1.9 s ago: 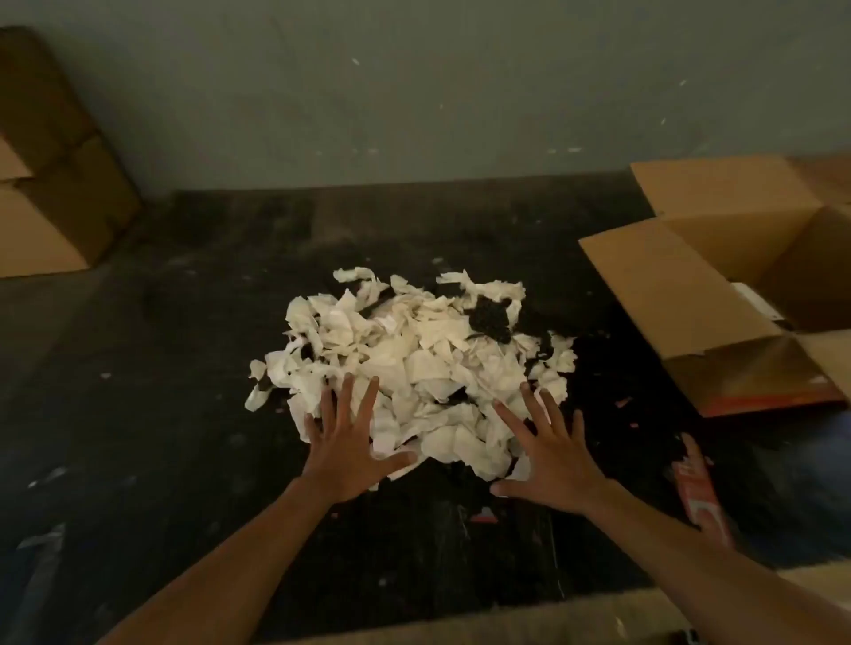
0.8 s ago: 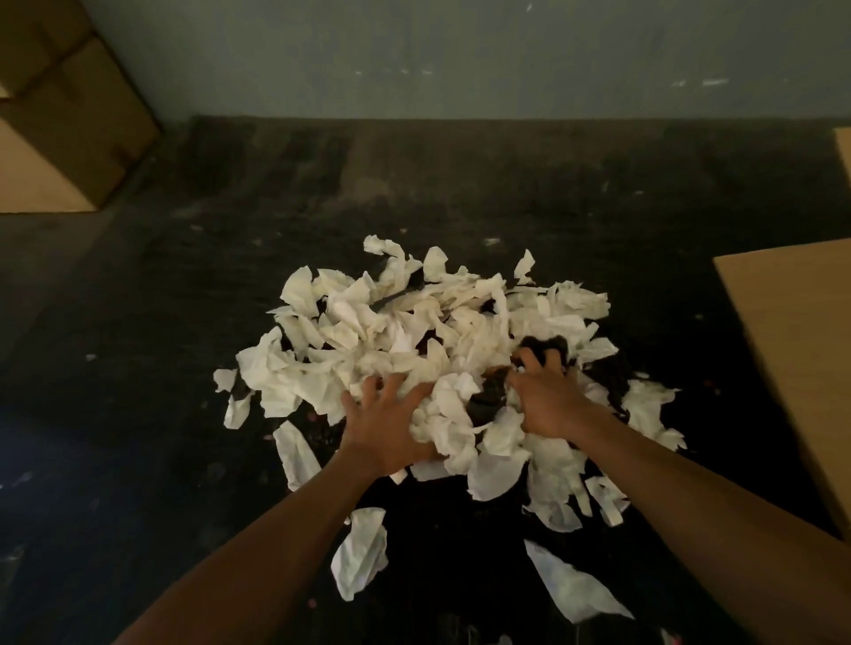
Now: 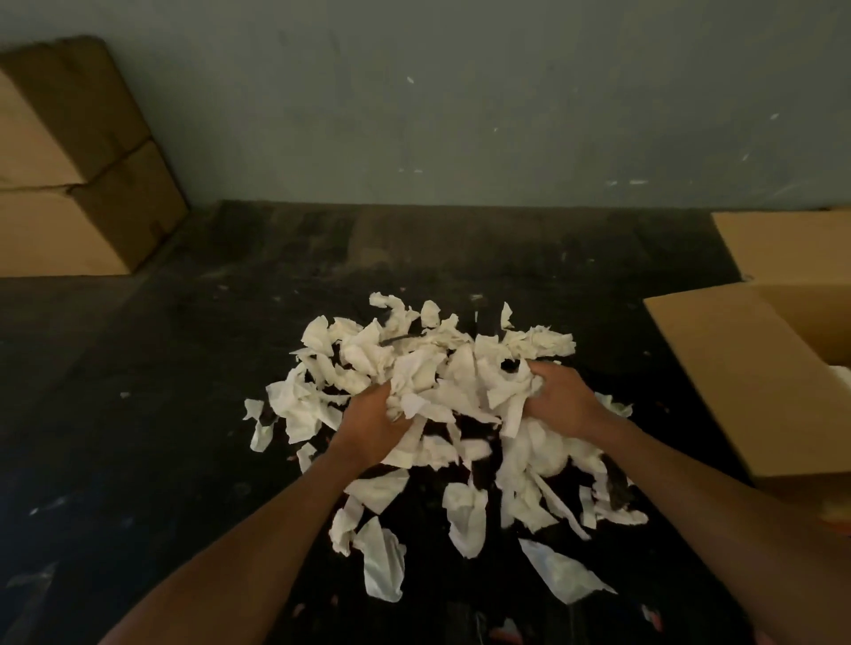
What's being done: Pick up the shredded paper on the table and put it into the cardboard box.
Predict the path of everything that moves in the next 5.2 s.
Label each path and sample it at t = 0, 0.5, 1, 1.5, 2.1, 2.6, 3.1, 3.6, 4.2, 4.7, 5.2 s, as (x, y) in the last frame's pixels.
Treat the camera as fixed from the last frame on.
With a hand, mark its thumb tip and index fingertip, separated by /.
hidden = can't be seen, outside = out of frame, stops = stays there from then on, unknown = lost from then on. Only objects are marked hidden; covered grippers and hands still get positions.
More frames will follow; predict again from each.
bunch of shredded white paper: (459, 383) (547, 367) (795, 385) outside outside outside outside outside outside (831, 443) outside
left hand: (414, 411)/(398, 411) (395, 348)/(389, 324) (569, 317)/(548, 273) outside outside outside outside/(794, 358) (832, 431)/(785, 415) (844, 405)/(822, 409) (798, 385)/(767, 364) outside/(803, 409)
right hand: (507, 405)/(509, 372) (552, 357)/(558, 333) (810, 341)/(826, 309) outside outside outside outside outside outside outside/(831, 364) outside

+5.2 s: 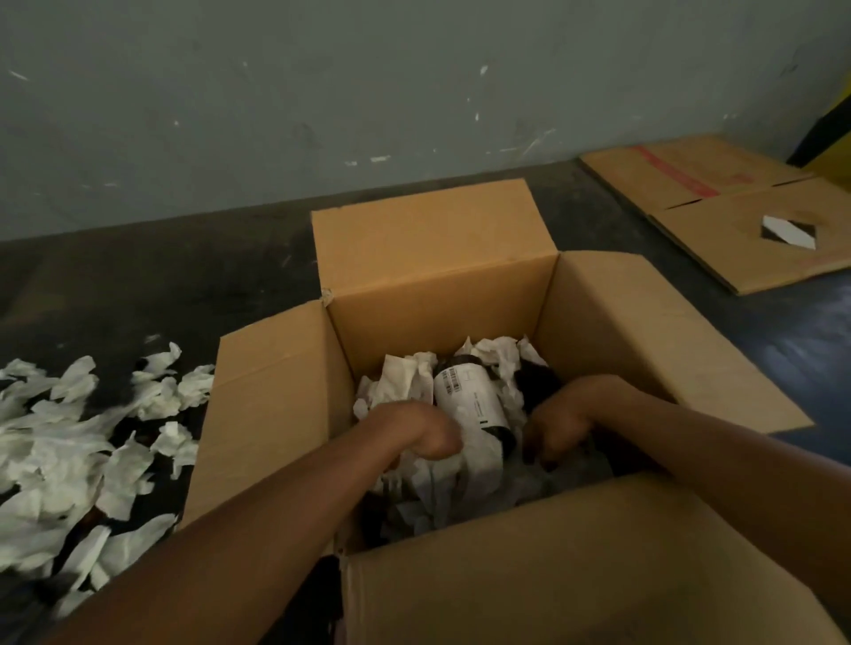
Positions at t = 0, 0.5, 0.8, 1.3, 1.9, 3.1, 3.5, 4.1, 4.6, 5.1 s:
bunch of shredded white paper: (472, 459) (458, 465) (412, 446) stops
left hand: (456, 437)/(436, 419) (441, 467)/(430, 448) (398, 379)/(391, 375) outside outside outside/(6, 449) outside outside outside outside
right hand: (538, 463)/(523, 453) (517, 393)/(513, 387) (445, 347)/(452, 321) (96, 507)/(140, 437) outside (5, 573)/(28, 468) outside/(5, 522) outside outside outside

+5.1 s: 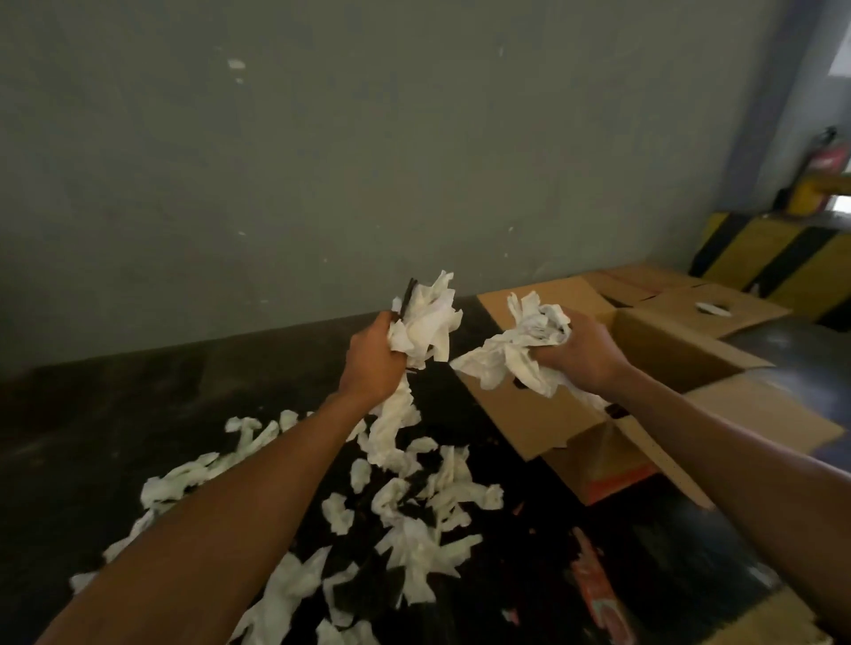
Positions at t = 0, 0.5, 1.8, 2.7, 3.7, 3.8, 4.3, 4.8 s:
bunch of shredded white paper: (505, 348) (687, 312) (601, 376) (623, 383) (632, 391) (629, 399) (625, 387) (622, 389)
left hand: (411, 341)/(405, 325) (595, 292)/(581, 284) (594, 408)/(532, 384) (612, 432)/(567, 379) (626, 420)/(605, 427) (626, 436)/(608, 447) (612, 402)/(585, 395) (602, 375)/(547, 368)
right hand: (521, 350)/(531, 328) (703, 320)/(710, 306) (615, 383)/(591, 362) (655, 412)/(600, 362) (656, 411)/(648, 415) (654, 425)/(644, 428) (613, 391)/(593, 376) (591, 364)/(587, 357)

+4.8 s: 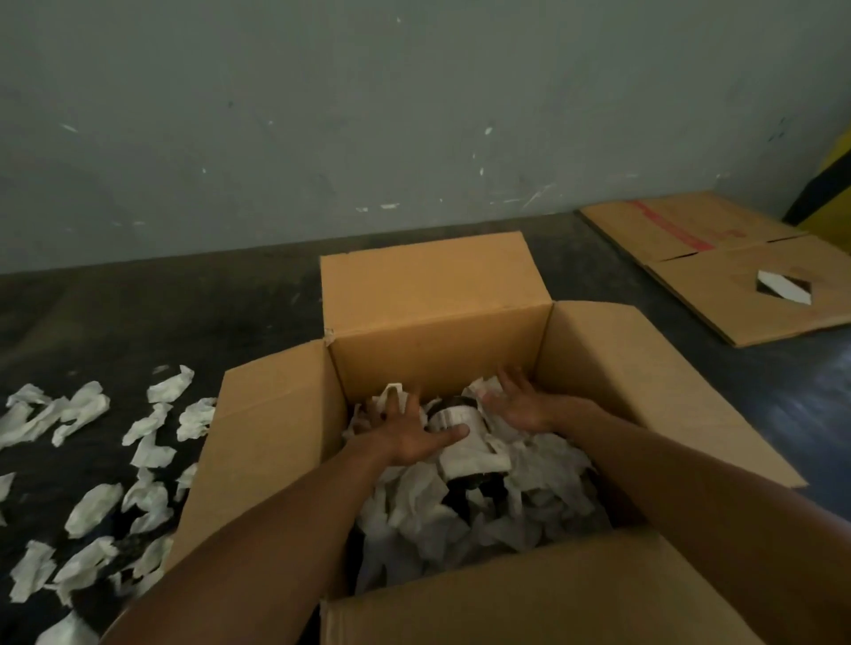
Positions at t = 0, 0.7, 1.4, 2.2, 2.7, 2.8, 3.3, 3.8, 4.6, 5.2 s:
bunch of shredded white paper: (472, 472) (451, 474) (451, 474) hidden hidden hidden hidden hidden hidden hidden
bunch of shredded white and black paper: hidden hidden outside outside outside outside outside outside outside (10, 520)
left hand: (469, 428)/(416, 383) (413, 352)/(402, 339) outside outside outside outside outside outside outside outside
right hand: (475, 394)/(494, 369) (448, 340)/(461, 346) outside/(4, 516) (88, 583)/(160, 523) outside/(11, 526) outside outside outside (19, 496)/(79, 467) (119, 377)/(165, 362)

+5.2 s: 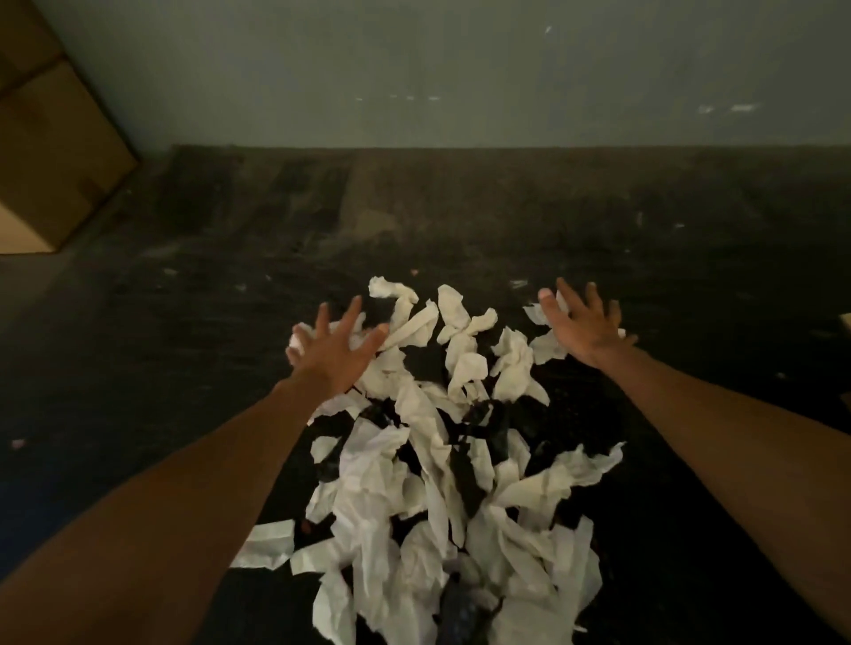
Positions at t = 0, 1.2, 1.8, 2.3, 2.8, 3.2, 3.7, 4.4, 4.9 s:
bunch of shredded white and black paper: (432, 439) (407, 469) (406, 514) (421, 564) (423, 537) (424, 528) (450, 491) (726, 472) outside
left hand: (384, 328)/(356, 297) (346, 496)/(294, 429) (354, 482)/(306, 424) outside/(265, 504) (398, 635)/(414, 466) (413, 562)/(399, 491) (342, 523)/(334, 448) (390, 449)/(396, 372) outside
right hand: (543, 291)/(559, 280) (377, 310)/(380, 272) (366, 432)/(367, 430) (589, 623)/(633, 461) (464, 636)/(428, 469) (444, 570)/(443, 497) (486, 520)/(483, 454) (777, 557)/(804, 515) unknown

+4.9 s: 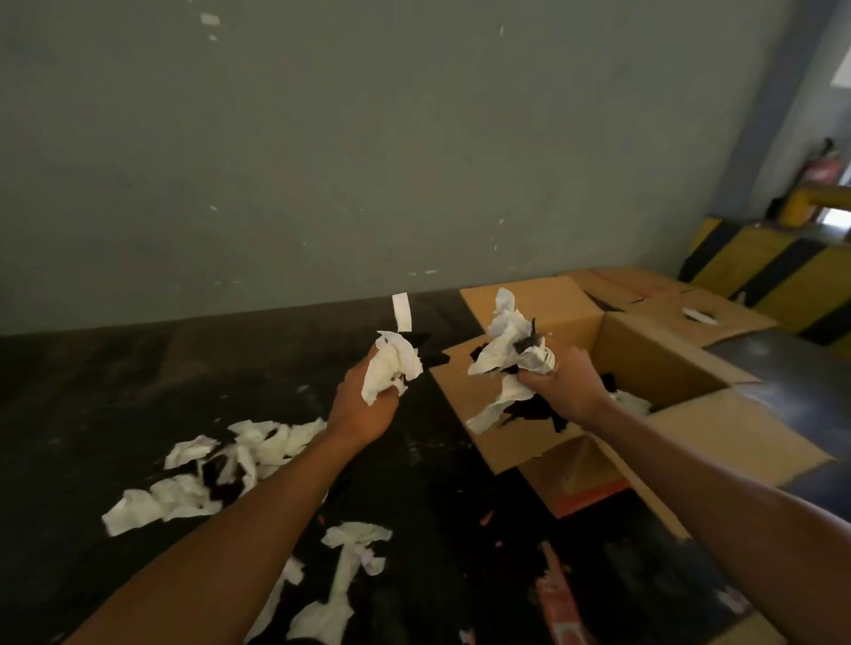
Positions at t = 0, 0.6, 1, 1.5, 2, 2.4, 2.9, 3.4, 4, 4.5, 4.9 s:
bunch of shredded white and black paper: (499, 352) (598, 321) (577, 340) (562, 381) (576, 384) (576, 408) (572, 399) (577, 406) (583, 403) (598, 388) (607, 389)
left hand: (392, 383)/(393, 357) (560, 329)/(555, 324) (565, 361)/(544, 350) (588, 390)/(543, 380) (572, 405)/(530, 364) (575, 435)/(537, 383) (591, 428)/(545, 375) (598, 440)/(542, 394) (596, 444)/(566, 436) (597, 414)/(558, 409) (566, 350)/(537, 334)
right hand: (518, 376)/(528, 377) (615, 340)/(618, 333) (594, 355)/(590, 336) (570, 368)/(557, 359) (592, 378)/(569, 349) (609, 425)/(577, 386) (602, 426)/(561, 373) (640, 437)/(592, 393) (638, 427)/(629, 419) (618, 376)/(611, 378) (577, 339)/(568, 322)

